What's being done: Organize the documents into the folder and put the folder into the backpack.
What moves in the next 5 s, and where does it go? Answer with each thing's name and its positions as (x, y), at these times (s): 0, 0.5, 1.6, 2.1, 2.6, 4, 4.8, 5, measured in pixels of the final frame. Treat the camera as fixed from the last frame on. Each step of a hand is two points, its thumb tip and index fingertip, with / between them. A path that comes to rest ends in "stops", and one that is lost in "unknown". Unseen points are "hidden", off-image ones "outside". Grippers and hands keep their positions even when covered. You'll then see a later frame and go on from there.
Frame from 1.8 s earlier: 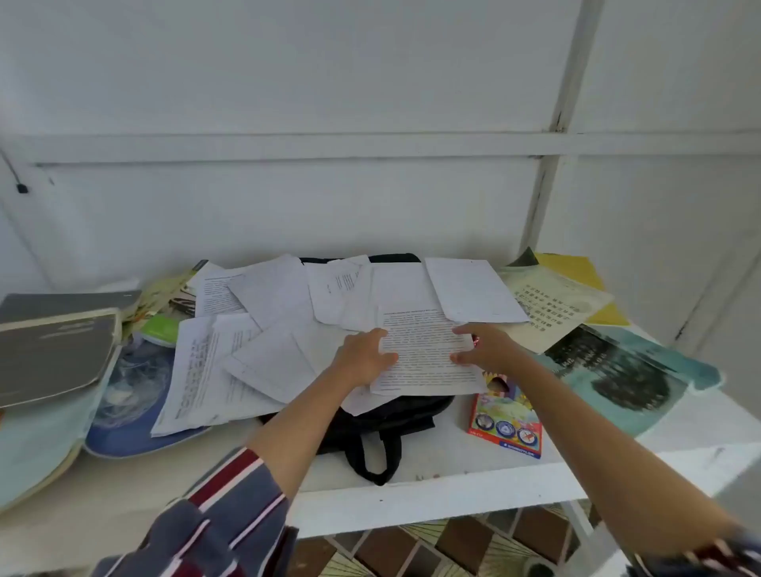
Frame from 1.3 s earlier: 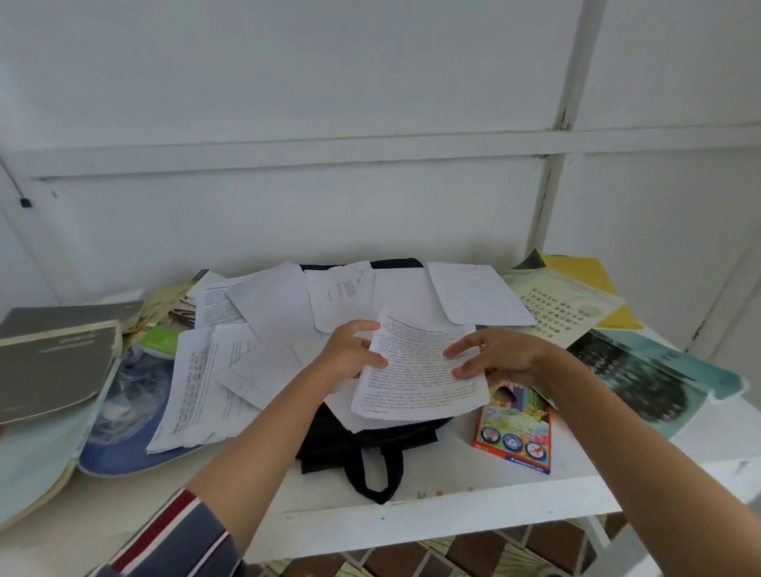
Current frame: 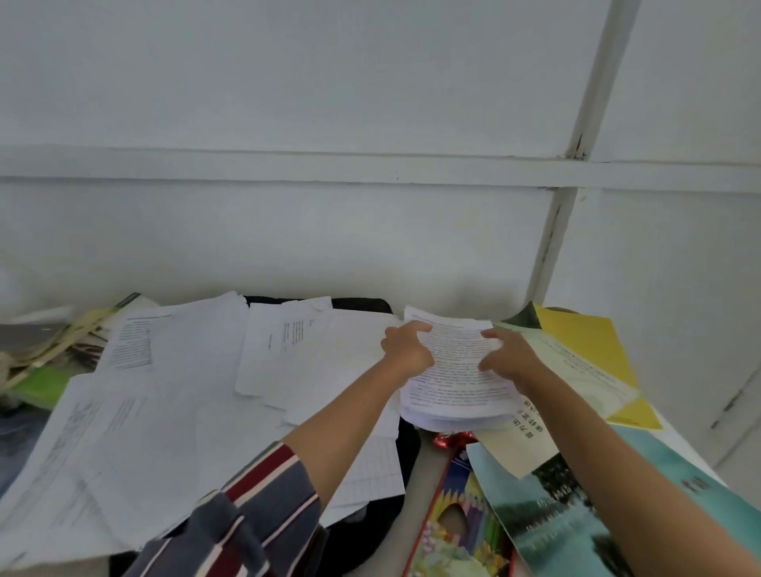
stack of white printed papers: (457, 369) (444, 327) (372, 393) (364, 366) (360, 376) (354, 436) (346, 359) (311, 340)
left hand: (429, 359)/(428, 324) (401, 327)/(406, 292) (338, 394)/(345, 349) (330, 356)/(336, 317) (337, 371)/(338, 333) (329, 429)/(320, 385) (316, 358)/(272, 307) (275, 346)/(253, 288)
right hand: (480, 369)/(479, 334) (473, 316)/(469, 285) (396, 392)/(406, 355) (389, 357)/(399, 321) (386, 369)/(401, 335) (381, 429)/(385, 391) (376, 349)/(369, 295) (344, 333)/(340, 287)

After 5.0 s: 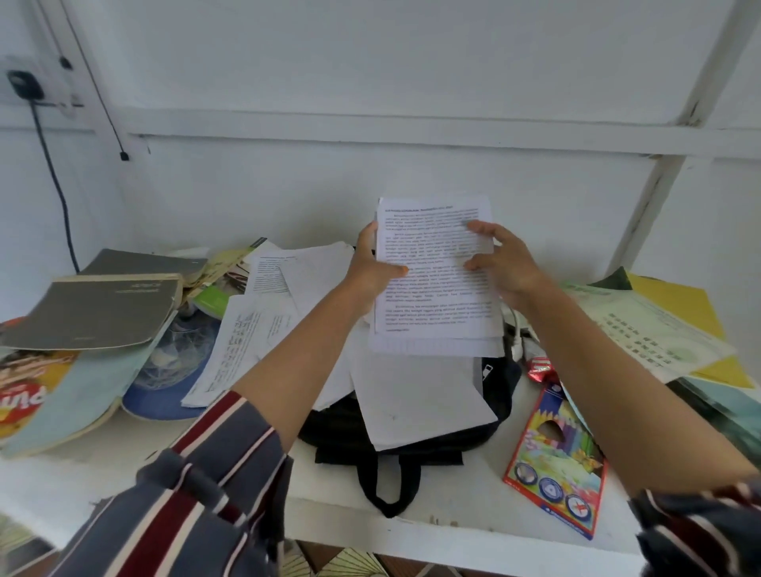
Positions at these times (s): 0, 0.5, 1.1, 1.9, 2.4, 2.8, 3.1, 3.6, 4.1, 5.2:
stack of white printed papers: (435, 275) (408, 301) (410, 294) (418, 377) (419, 384) (392, 331) (353, 355) (367, 370) (390, 315) (343, 286)
left hand: (407, 277)/(385, 231) (388, 291)/(377, 263) (389, 290)/(380, 255) (383, 375)/(365, 347) (383, 373)/(371, 334) (365, 313)/(370, 276) (337, 340)/(351, 308) (342, 345)/(361, 306) (349, 292)/(369, 261) (315, 279)/(310, 252)
right hand: (466, 271)/(465, 231) (429, 288)/(426, 266) (434, 284)/(436, 261) (435, 351)/(422, 319) (438, 357)/(448, 323) (436, 312)/(450, 279) (390, 340)/(421, 317) (397, 350)/(444, 334) (417, 286)/(456, 245) (361, 270)/(364, 235)

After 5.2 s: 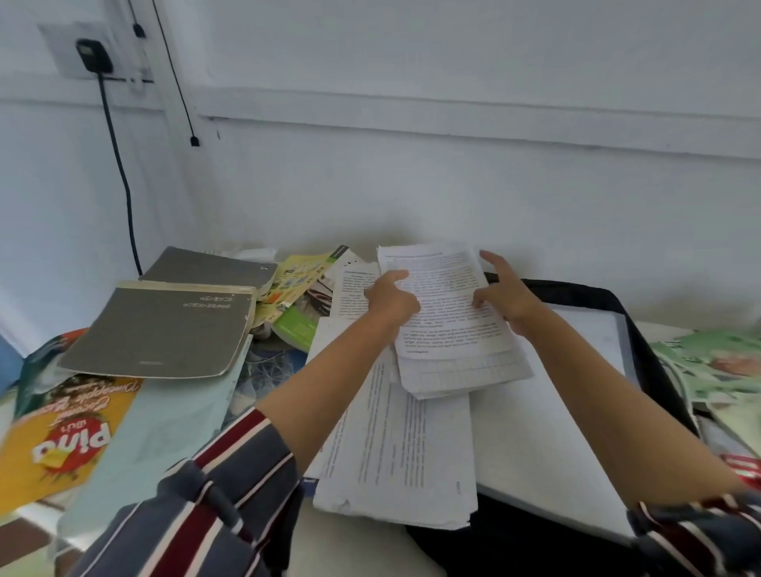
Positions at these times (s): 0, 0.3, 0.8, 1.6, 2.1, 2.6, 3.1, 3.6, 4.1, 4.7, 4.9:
stack of white printed papers: (449, 319) (460, 301) (412, 423) (378, 387) (369, 404) (386, 324) (396, 334) (506, 265) (603, 290) (583, 309) (586, 311)
left hand: (416, 308)/(408, 272) (418, 286)/(412, 244) (379, 396)/(376, 350) (345, 369)/(330, 318) (334, 372)/(334, 330) (354, 306)/(340, 262) (368, 308)/(359, 272) (465, 259)/(468, 214) (552, 301)/(581, 264) (542, 337)/(564, 317) (552, 335)/(573, 315)
right hand: (476, 303)/(477, 256) (494, 287)/(483, 251) (458, 408)/(462, 367) (419, 387)/(418, 336) (413, 384)/(410, 350) (425, 305)/(416, 271) (426, 317)/(415, 291) (539, 275)/(546, 222) (631, 314)/(647, 266) (606, 346)/(614, 306) (606, 348)/(617, 308)

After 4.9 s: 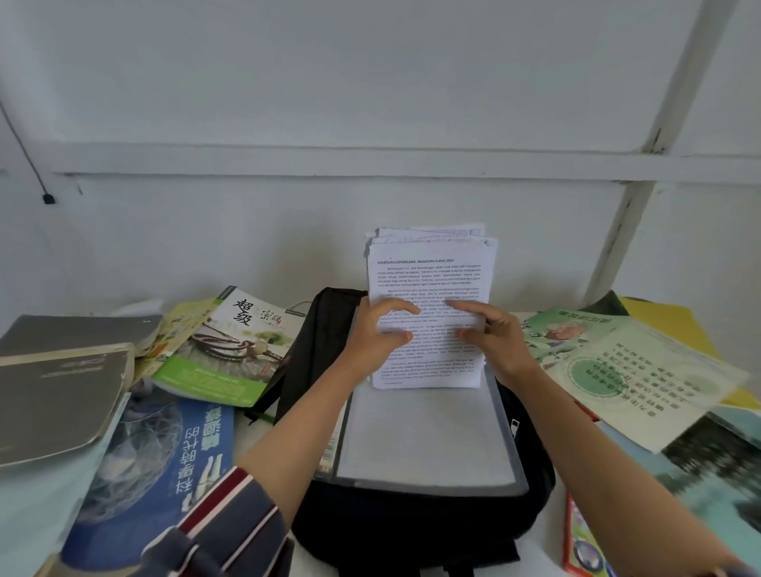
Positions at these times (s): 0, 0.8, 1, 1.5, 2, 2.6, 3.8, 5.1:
stack of white printed papers: (430, 309) (426, 311) (427, 315) (426, 319) (493, 340) (604, 345) (366, 362) (378, 375)
clear plastic folder: (422, 410) (422, 410) (422, 410) (422, 410) (422, 410) (420, 396) (313, 391) (318, 397)
left hand: (411, 334)/(419, 314) (402, 338)/(413, 309) (402, 347)/(412, 321) (404, 345)/(406, 342) (470, 330)/(482, 300) (509, 412)/(488, 364) (180, 372)/(204, 351) (285, 384)/(310, 348)
right hand: (454, 337)/(448, 303) (445, 343)/(442, 308) (446, 348)/(443, 313) (442, 350)/(441, 332) (520, 328)/(512, 303) (635, 340)/(616, 315) (385, 351)/(382, 328) (392, 369)/(390, 346)

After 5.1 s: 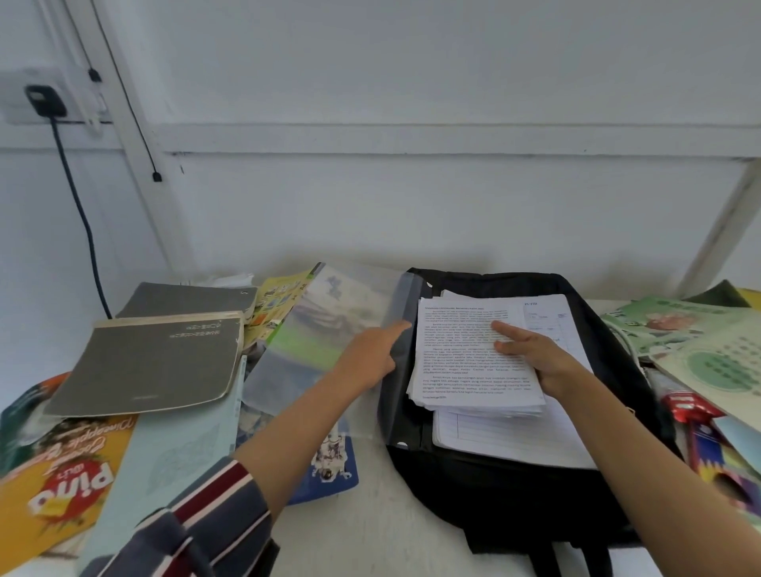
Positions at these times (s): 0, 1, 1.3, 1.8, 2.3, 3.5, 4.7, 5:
stack of white printed papers: (474, 355) (460, 332) (474, 330) (452, 340) (389, 343) (377, 342) (335, 350) (335, 351)
clear plastic folder: (416, 371) (410, 369) (415, 366) (415, 366) (426, 373) (436, 368) (424, 365) (425, 367)
left hand: (387, 357)/(409, 324) (420, 352)/(394, 347) (433, 337)/(408, 321) (434, 339)/(419, 324) (325, 295)/(300, 287) (326, 319)/(311, 286) (312, 338)/(308, 297) (314, 341)/(310, 298)
right hand: (492, 349)/(486, 327) (480, 325)/(477, 301) (496, 325)/(491, 302) (470, 335)/(467, 312) (414, 321)/(452, 294) (413, 333)/(414, 307) (390, 344)/(419, 314) (389, 353)/(416, 315)

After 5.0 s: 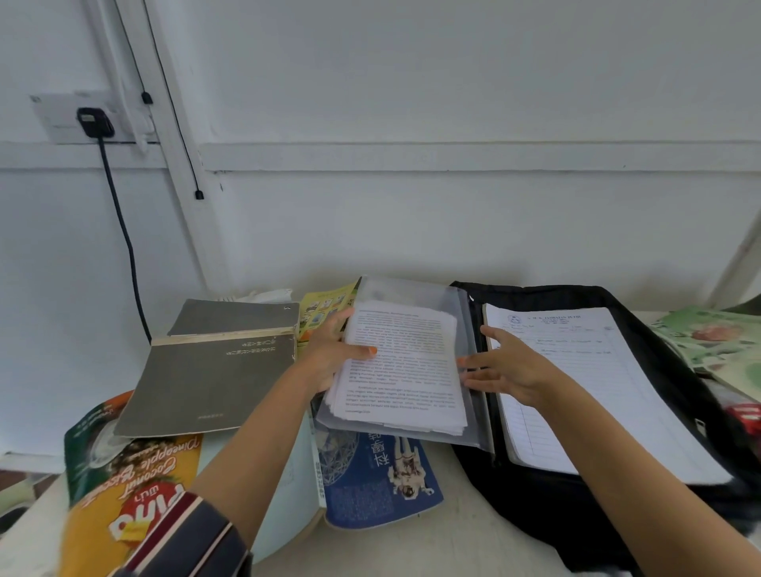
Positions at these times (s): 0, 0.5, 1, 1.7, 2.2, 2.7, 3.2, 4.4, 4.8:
stack of white printed papers: (400, 366) (388, 366) (389, 367) (387, 367) (391, 368) (396, 374) (442, 348) (602, 407) (599, 406)
clear plastic folder: (487, 381) (481, 380) (477, 379) (477, 379) (478, 379) (483, 379) (519, 382) (561, 389) (559, 391)
left hand: (379, 356)/(371, 313) (371, 352)/(358, 304) (372, 356)/(360, 307) (374, 358)/(365, 307) (372, 358)/(357, 311) (377, 365)/(358, 319) (435, 319)/(419, 260) (501, 374)/(465, 350) (512, 381)/(471, 338)
right hand: (456, 367)/(473, 328) (446, 325)/(476, 312) (449, 318)/(456, 312) (443, 313)/(445, 312) (442, 352)/(451, 345) (466, 370)/(465, 366) (457, 295)/(477, 275) (642, 384)/(677, 391) (633, 383)/(647, 383)

